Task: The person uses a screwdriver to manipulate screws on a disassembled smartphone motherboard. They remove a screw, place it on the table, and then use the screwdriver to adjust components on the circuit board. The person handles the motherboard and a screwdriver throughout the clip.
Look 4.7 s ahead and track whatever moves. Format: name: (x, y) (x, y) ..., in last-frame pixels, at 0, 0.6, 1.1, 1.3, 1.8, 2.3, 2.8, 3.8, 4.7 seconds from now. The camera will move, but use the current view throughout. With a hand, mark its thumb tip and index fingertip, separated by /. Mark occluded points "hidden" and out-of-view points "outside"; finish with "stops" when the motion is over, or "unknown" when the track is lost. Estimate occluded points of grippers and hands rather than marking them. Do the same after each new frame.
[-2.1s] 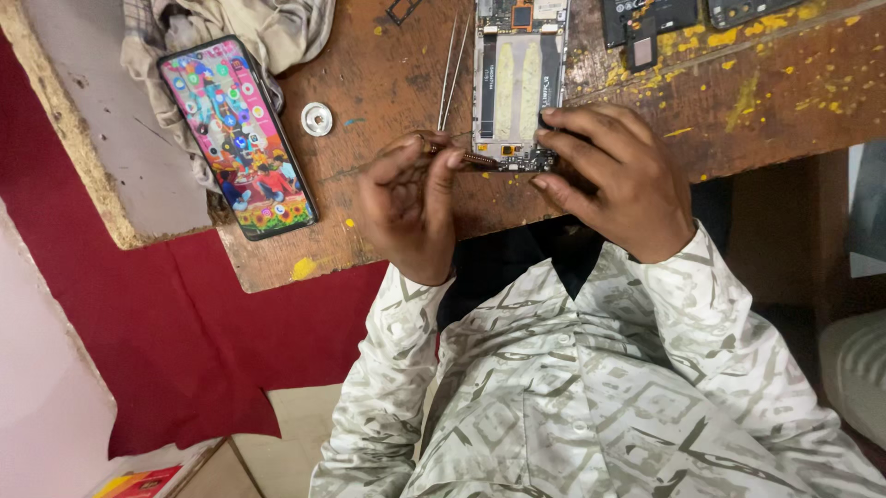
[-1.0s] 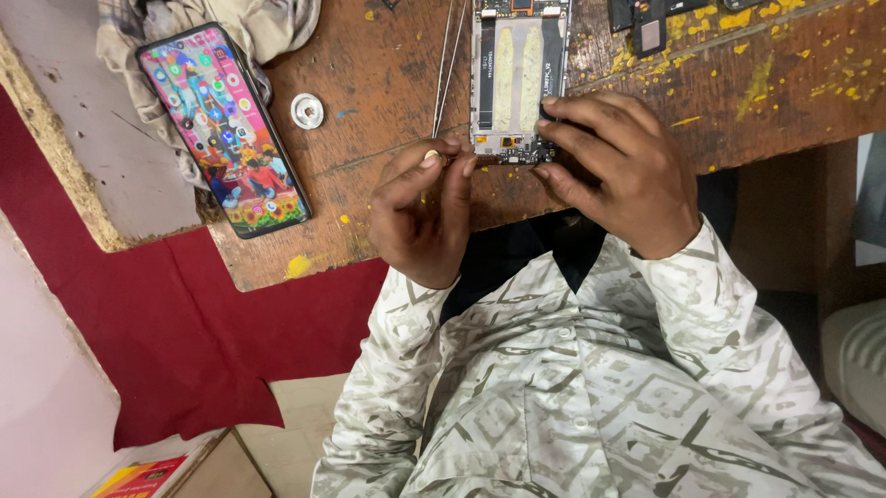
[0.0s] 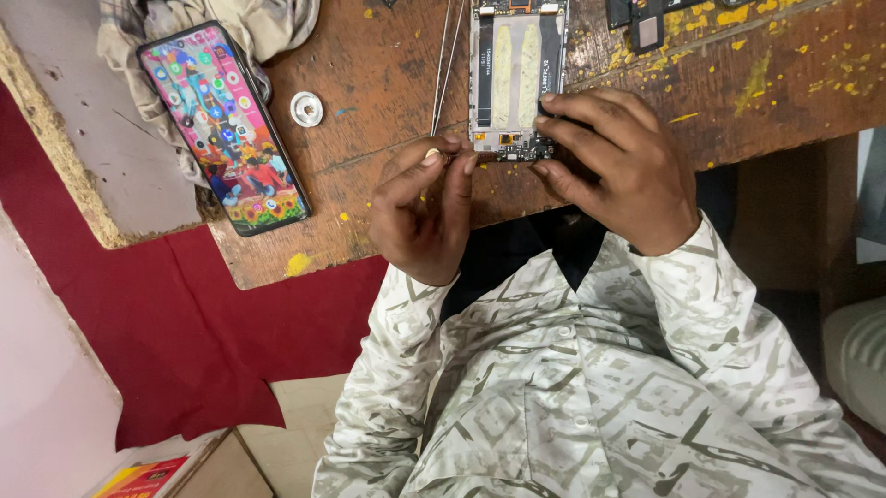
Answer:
copper-colored precision screwdriver: (461, 156) (461, 156) (469, 157) (471, 156) (501, 143) hidden hidden hidden hidden
left hand: (469, 160)/(433, 162) (470, 158)/(433, 160) (495, 170)/(451, 161) (491, 161)/(451, 155) (505, 158)/(488, 143) (512, 155)/(493, 141) (507, 156)/(497, 139) (522, 149)/(491, 138) (514, 158)/(494, 151)

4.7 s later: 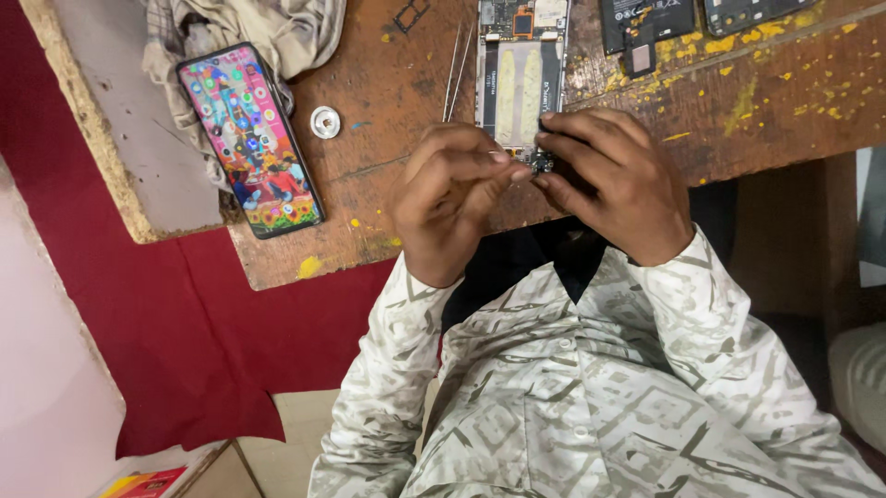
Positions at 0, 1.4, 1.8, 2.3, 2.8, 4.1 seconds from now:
left hand: (518, 170)/(499, 163) (536, 180)/(502, 164) (507, 164)/(481, 163) (527, 169)/(515, 146) (512, 171)/(508, 155) (510, 161)/(498, 135)

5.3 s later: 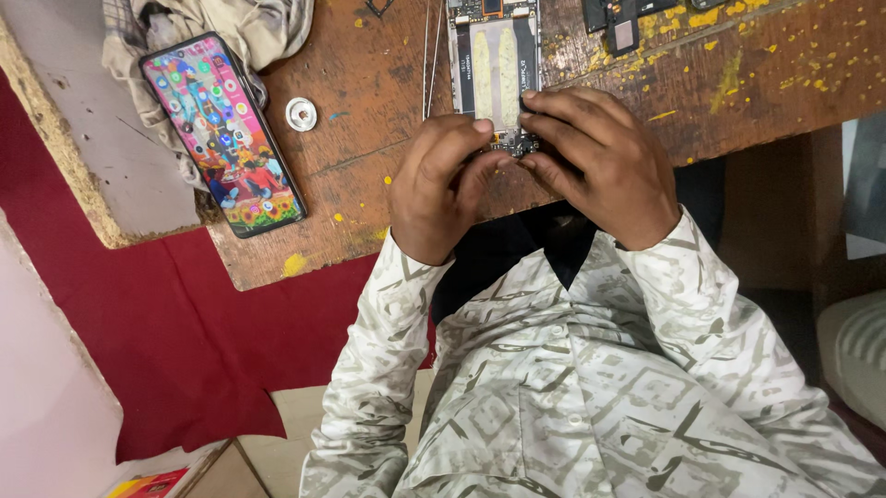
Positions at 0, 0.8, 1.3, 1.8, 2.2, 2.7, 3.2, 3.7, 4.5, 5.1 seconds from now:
left hand: (508, 154)/(477, 125) (500, 164)/(466, 135) (502, 154)/(479, 129) (505, 154)/(480, 131) (506, 156)/(481, 133) (526, 168)/(488, 134) (515, 149)/(502, 125) (522, 149)/(490, 118) (499, 147)/(502, 126) (515, 144)/(490, 111)

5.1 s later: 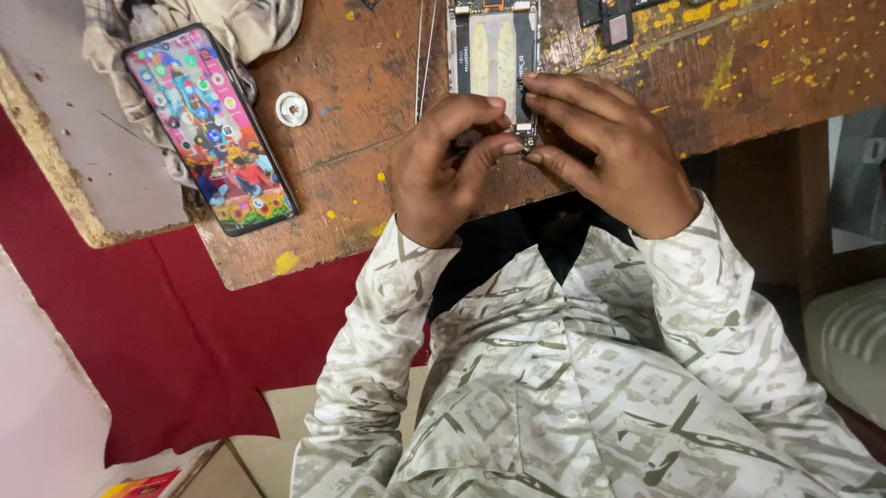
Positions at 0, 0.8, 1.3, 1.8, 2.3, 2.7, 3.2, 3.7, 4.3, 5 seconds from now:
copper-colored precision screwdriver: hidden hidden hidden hidden hidden hidden hidden (373, 102) (389, 161) (330, 170)
left hand: (516, 138)/(492, 103) (525, 150)/(516, 117) (509, 138)/(500, 101) (529, 159)/(519, 112) (508, 137)/(501, 104) (532, 155)/(507, 104) (516, 141)/(525, 118) (389, 117)/(315, 80) (400, 167)/(355, 143) (331, 173)/(269, 175)

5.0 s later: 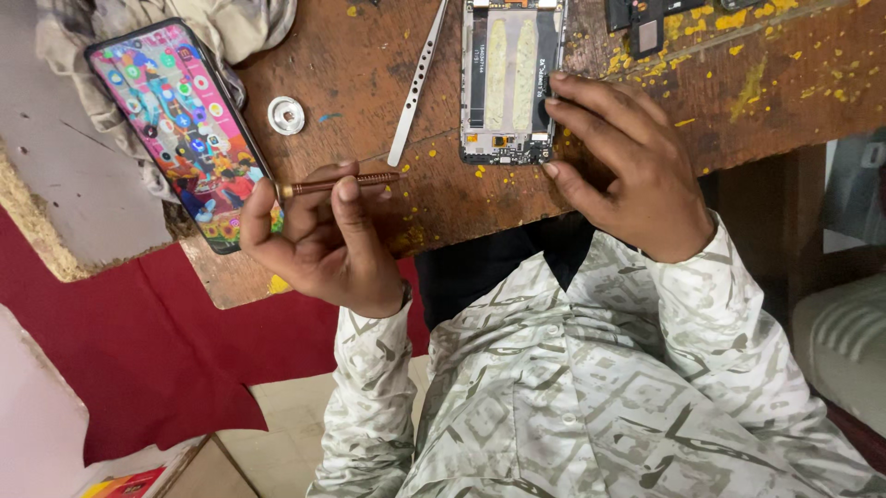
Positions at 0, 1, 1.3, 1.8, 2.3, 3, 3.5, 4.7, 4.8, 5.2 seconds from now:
copper-colored precision screwdriver: (341, 183) (195, 88) (225, 72) (229, 64) (235, 61) (231, 58) (280, 70) (458, 158) stops
left hand: (341, 186)/(273, 189) (227, 92)/(142, 93) (245, 77)/(178, 67) (253, 71)/(199, 58) (255, 67)/(207, 53) (257, 64)/(208, 52) (296, 78)/(235, 80) (462, 171)/(412, 155) stops
right hand: (552, 168)/(555, 108) (527, 185)/(536, 134) (526, 188)/(536, 137) (525, 182)/(538, 136) (531, 184)/(542, 136) (530, 179)/(545, 138) (533, 176)/(549, 132) stops

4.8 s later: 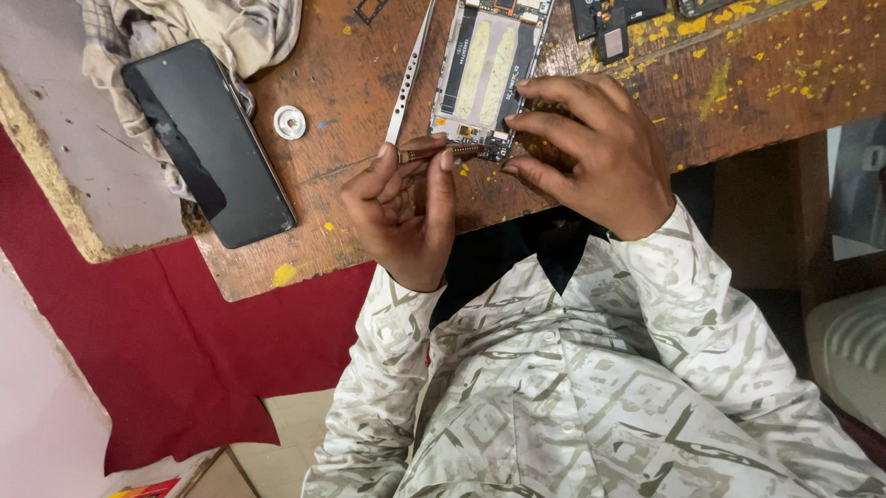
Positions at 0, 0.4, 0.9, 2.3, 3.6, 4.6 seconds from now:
copper-colored precision screwdriver: (435, 154) (435, 152) (429, 148) (301, 123) (289, 140) (322, 139)
small black speaker module: (612, 35) (612, 35) (612, 35) (625, 56) (566, 193) (594, 82)
left hand: (441, 164)/(390, 148) (438, 165)/(387, 149) (428, 162)/(376, 147) (296, 132)/(230, 129) (277, 142)/(227, 127) (339, 144)/(277, 146)
right hand: (511, 171)/(519, 122) (515, 171)/(521, 123) (513, 168)/(521, 121) (628, 66)/(646, 60) (558, 181)/(577, 184) (590, 107)/(590, 87)

